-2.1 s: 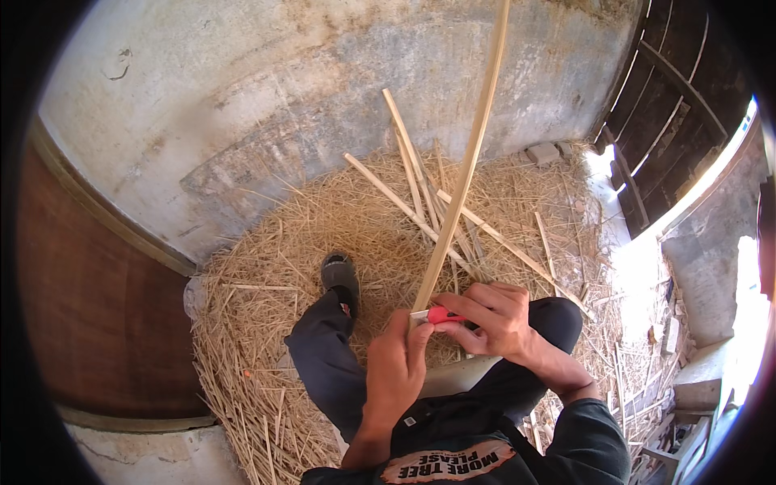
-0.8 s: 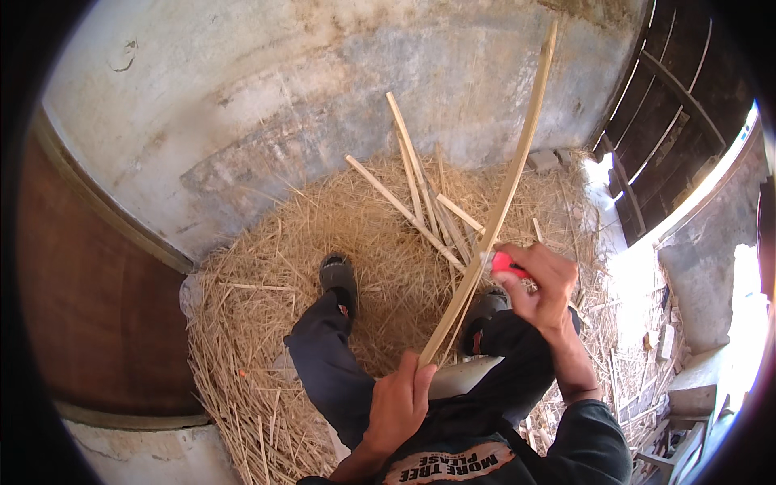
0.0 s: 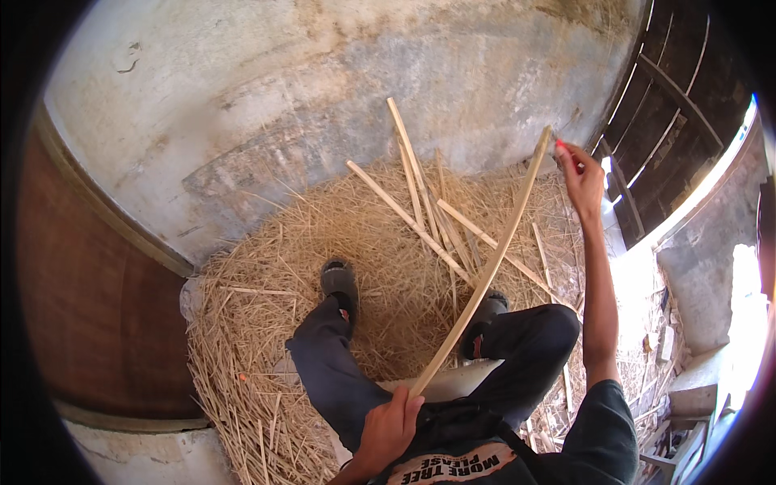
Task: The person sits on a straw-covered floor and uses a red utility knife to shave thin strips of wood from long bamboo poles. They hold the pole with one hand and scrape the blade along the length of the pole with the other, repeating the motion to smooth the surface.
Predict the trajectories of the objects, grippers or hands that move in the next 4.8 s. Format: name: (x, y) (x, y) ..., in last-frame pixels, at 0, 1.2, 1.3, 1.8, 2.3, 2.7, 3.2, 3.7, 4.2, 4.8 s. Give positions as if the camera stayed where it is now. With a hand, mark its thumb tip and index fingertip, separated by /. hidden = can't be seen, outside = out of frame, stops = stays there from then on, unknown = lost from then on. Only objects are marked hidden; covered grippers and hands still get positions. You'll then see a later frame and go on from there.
long bamboo strip: (491, 269) (479, 201) (480, 201) (477, 195) (481, 224) (468, 250) (454, 269) (477, 207) (471, 209) (475, 225)
red utility knife: (561, 147) (451, 327) (446, 332) (442, 330) (492, 262) (507, 224) (546, 181) (451, 325) (442, 327) (476, 283)
left hand: (418, 397)/(408, 403) (430, 339)/(421, 345) (428, 338)/(422, 346) (425, 337)/(420, 348) (419, 359)/(413, 375) (409, 373)/(404, 385) (400, 384)/(390, 393) (425, 348)/(413, 356) (427, 342)/(413, 352) (423, 360)/(412, 370)
right hand: (559, 149)/(563, 145) (446, 340)/(449, 311) (442, 344)/(444, 315) (442, 341)/(444, 314) (485, 272)/(492, 251) (500, 227)/(502, 212) (544, 183)/(542, 180) (444, 337)/(447, 314) (436, 338)/(441, 315) (464, 297)/(470, 278)

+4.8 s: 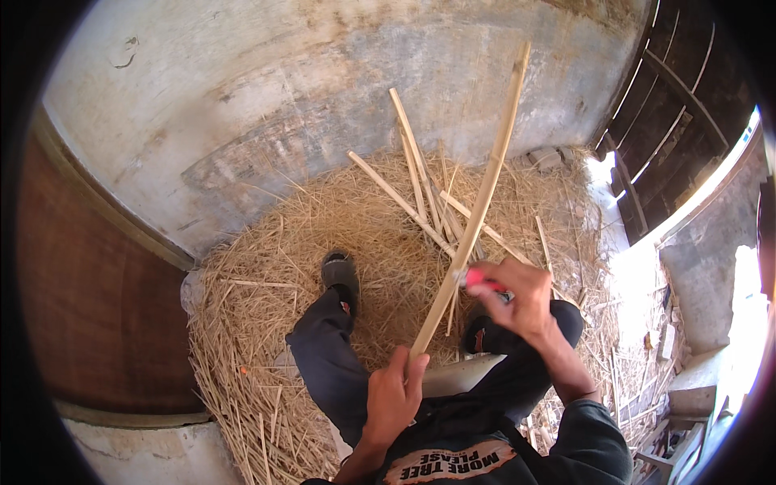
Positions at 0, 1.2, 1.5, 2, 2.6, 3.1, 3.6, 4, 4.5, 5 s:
long bamboo strip: (478, 218) (447, 268) (459, 268) (465, 260) (478, 201) (478, 194) (469, 191) (466, 199) (469, 223) (467, 247)
red utility knife: (479, 279) (554, 183) (544, 159) (551, 165) (490, 274) (450, 319) (444, 316) (446, 315) (471, 287) (490, 258)
left hand: (424, 356)/(412, 367) (395, 374)/(382, 383) (393, 373)/(380, 379) (403, 372)/(395, 362) (414, 353)/(416, 348) (429, 345)/(423, 331) (424, 332)/(417, 337) (422, 339)/(410, 350) (422, 354)/(409, 370) (424, 368)/(409, 382)
right hand: (466, 293)/(472, 273) (545, 183)/(548, 172) (535, 156)/(530, 147) (523, 160)/(522, 149) (479, 283)/(485, 260) (446, 330)/(453, 302) (443, 326)/(449, 302) (443, 326)/(453, 301) (461, 302)/(473, 279) (482, 269)/(492, 249)

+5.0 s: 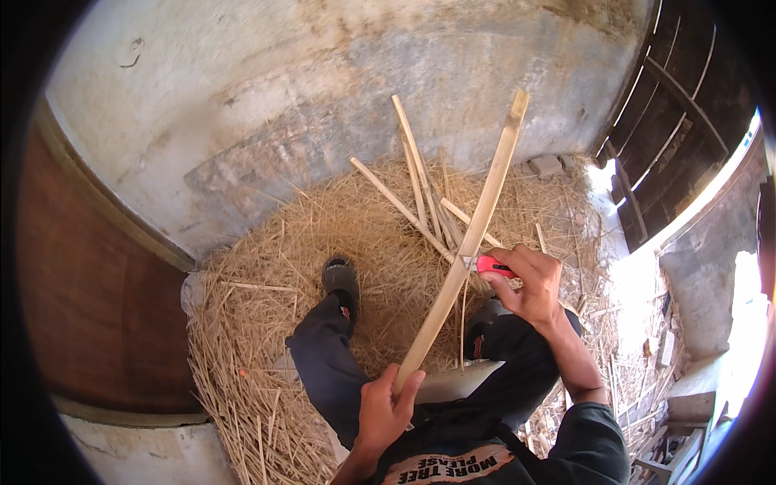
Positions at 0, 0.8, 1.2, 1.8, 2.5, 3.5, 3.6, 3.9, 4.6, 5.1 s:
long bamboo strip: (467, 255) (476, 281) (475, 278) (443, 278) (452, 274) (462, 278) (462, 278) (431, 280) (414, 232) (462, 228)
red utility knife: (490, 266) (538, 191) (536, 191) (571, 178) (542, 187) (549, 185) (549, 185) (553, 179) (537, 196) (496, 246)
left hand: (422, 373)/(408, 386) (421, 402)/(414, 403) (412, 401)/(420, 408) (402, 396)/(398, 398) (405, 385)/(400, 388) (409, 390)/(410, 395) (409, 390)/(410, 396) (396, 387)/(399, 395) (393, 355)/(395, 363) (415, 353)/(420, 353)
right hand: (481, 275)/(491, 257) (529, 192)/(538, 181) (525, 193)/(533, 180) (567, 181)/(566, 179) (510, 183)/(512, 176) (523, 179)/(521, 177) (523, 179)/(521, 177) (525, 176)/(520, 178) (518, 202)/(515, 196) (459, 264)/(458, 255)

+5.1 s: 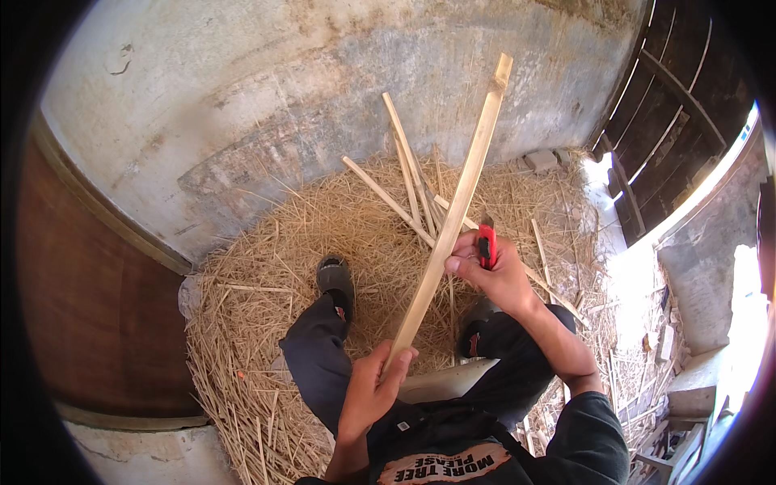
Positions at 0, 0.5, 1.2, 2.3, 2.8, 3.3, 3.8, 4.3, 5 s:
long bamboo strip: (452, 227) (463, 225) (461, 196) (452, 197) (450, 229) (438, 255) (467, 263) (473, 266) (425, 193)
red utility knife: (486, 245) (499, 251) (433, 306) (432, 303) (459, 256) (529, 192) (502, 231) (538, 212) (420, 332)
left hand: (406, 354)/(412, 354) (393, 341)/(422, 342) (402, 332)/(401, 307) (408, 328)/(404, 311) (403, 347)/(405, 331) (392, 373)/(399, 360) (414, 372)/(402, 337) (384, 388)/(372, 370) (388, 346)/(388, 354)
right hand: (449, 263)/(448, 254) (467, 261)/(465, 245) (432, 320)/(432, 292) (431, 314)/(433, 290) (457, 263)/(462, 247) (520, 199)/(512, 195) (476, 227)/(464, 230) (523, 195)/(502, 194) (420, 345)/(422, 318)

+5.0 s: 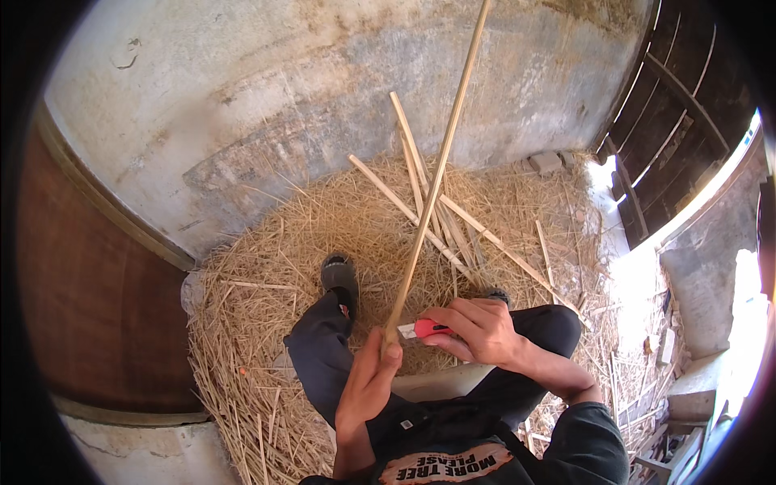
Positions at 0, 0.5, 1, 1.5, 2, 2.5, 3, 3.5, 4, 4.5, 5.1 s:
long bamboo strip: (434, 192) (452, 191) (449, 191) (451, 193) (470, 208) (472, 199) (465, 196) (477, 208) (481, 235) (487, 204) (477, 202)
red utility knife: (428, 329) (424, 331) (429, 325) (431, 321) (520, 244) (442, 331) (441, 326) (487, 260) (520, 245) (451, 336) (445, 334)
left hand: (396, 343)/(395, 351) (409, 341)/(406, 344) (410, 337)/(405, 341) (410, 339)/(402, 349) (413, 361)/(405, 370) (419, 347)/(408, 354) (419, 346)/(404, 353) (423, 363)/(408, 368) (412, 377)/(400, 383) (425, 356)/(412, 362) (427, 352)/(409, 355)
right hand: (427, 342)/(430, 315) (426, 340)/(427, 314) (429, 334)/(432, 311) (430, 331)/(434, 308) (508, 252)/(514, 240) (437, 344)/(444, 319) (437, 338)/(447, 315) (483, 267)/(493, 257) (509, 249)/(515, 239) (442, 349)/(450, 324) (439, 345)/(449, 325)

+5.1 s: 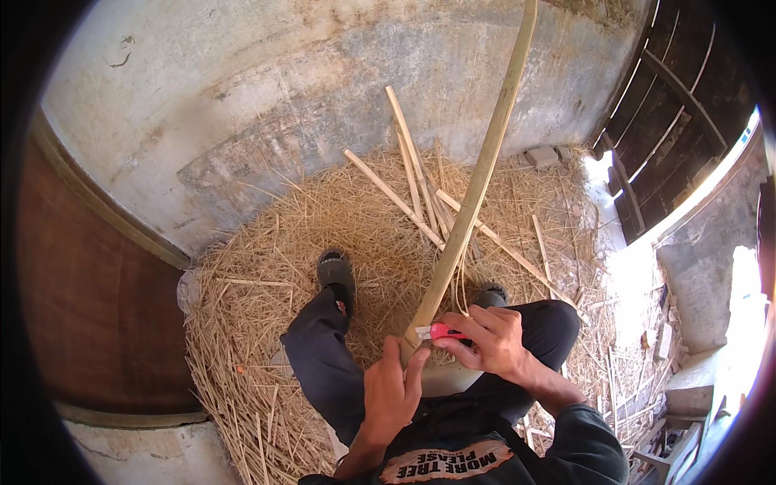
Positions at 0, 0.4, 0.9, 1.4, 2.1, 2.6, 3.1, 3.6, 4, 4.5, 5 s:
long bamboo strip: (475, 196) (471, 196) (476, 205) (463, 204) (495, 207) (498, 214) (489, 228) (475, 246) (486, 224) (467, 203) (476, 190)
red utility knife: (444, 331) (443, 327) (468, 293) (503, 272) (481, 295) (496, 278) (495, 271) (533, 212) (520, 219) (506, 238) (453, 303)
left hand: (426, 349)/(408, 352) (420, 353)/(403, 357) (421, 361)/(404, 367) (409, 360)/(400, 366) (425, 361)/(412, 363) (424, 376)/(411, 380) (418, 381)/(408, 387) (404, 387)/(405, 398) (398, 372)/(417, 383) (403, 337)/(419, 350) (422, 326)/(424, 335)
right hand: (438, 342)/(448, 322) (437, 338)/(450, 316) (478, 283)/(486, 271) (492, 276)/(495, 264) (464, 305)/(474, 283) (481, 288)/(493, 266) (483, 279)/(492, 261) (529, 212)/(520, 211) (487, 224)/(487, 220) (494, 251)/(496, 232) (449, 317)/(454, 289)

